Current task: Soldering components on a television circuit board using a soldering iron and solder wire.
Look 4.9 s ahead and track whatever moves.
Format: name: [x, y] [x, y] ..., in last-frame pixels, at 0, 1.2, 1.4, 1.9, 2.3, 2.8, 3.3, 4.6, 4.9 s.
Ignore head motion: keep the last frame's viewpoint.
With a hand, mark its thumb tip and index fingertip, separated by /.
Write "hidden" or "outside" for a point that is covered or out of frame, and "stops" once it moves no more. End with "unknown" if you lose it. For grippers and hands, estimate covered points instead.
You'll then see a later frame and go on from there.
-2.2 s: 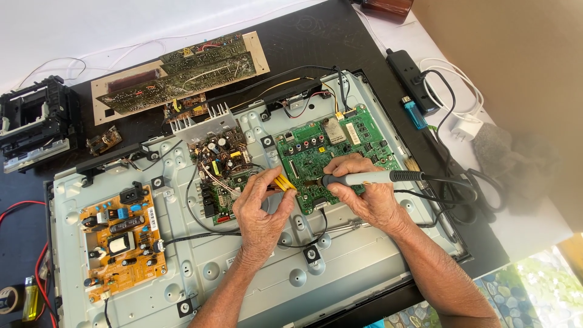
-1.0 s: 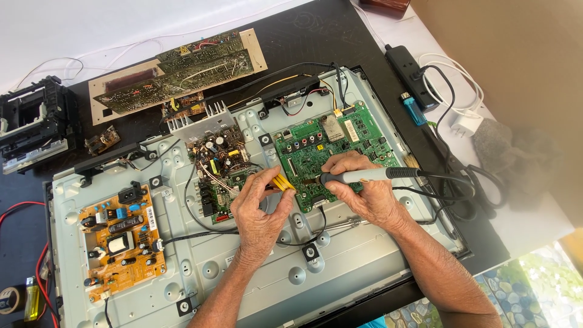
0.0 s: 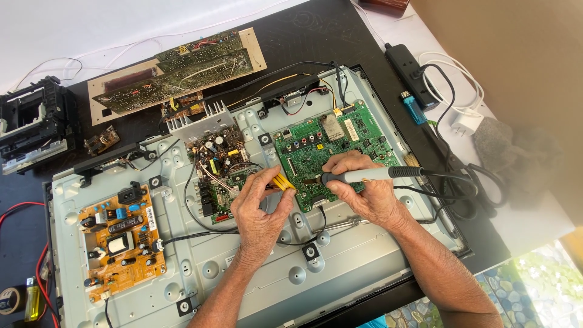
left hand: [292, 187]/[278, 167] [292, 188]/[278, 167] [292, 187]/[277, 167] [293, 188]/[279, 167] [293, 188]/[279, 167] [293, 188]/[279, 167] [297, 191]/[285, 170] stops

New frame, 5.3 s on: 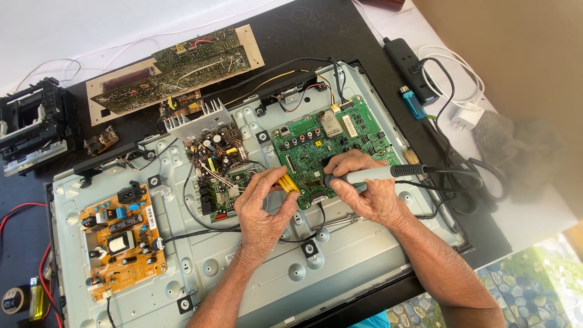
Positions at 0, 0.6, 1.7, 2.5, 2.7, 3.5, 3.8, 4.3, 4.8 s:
grey soldering iron: [365, 175] [366, 175] [365, 175] [371, 173] [375, 166] [364, 159] [357, 160] [358, 149] [352, 157]
yellow solder wire spool: [288, 185] [287, 184] [288, 186] [279, 181] [271, 179] stops
left hand: [296, 188]/[286, 168] [297, 189]/[285, 169] [297, 189]/[287, 169] [288, 187]/[274, 166] [281, 183]/[267, 164] stops
right hand: [330, 177]/[335, 171] [331, 178]/[336, 171] [331, 178]/[335, 173] [337, 178]/[341, 170] [340, 171]/[344, 164] [335, 159]/[334, 151] [324, 166]/[320, 156] [317, 161]/[323, 154] [315, 161]/[323, 156]

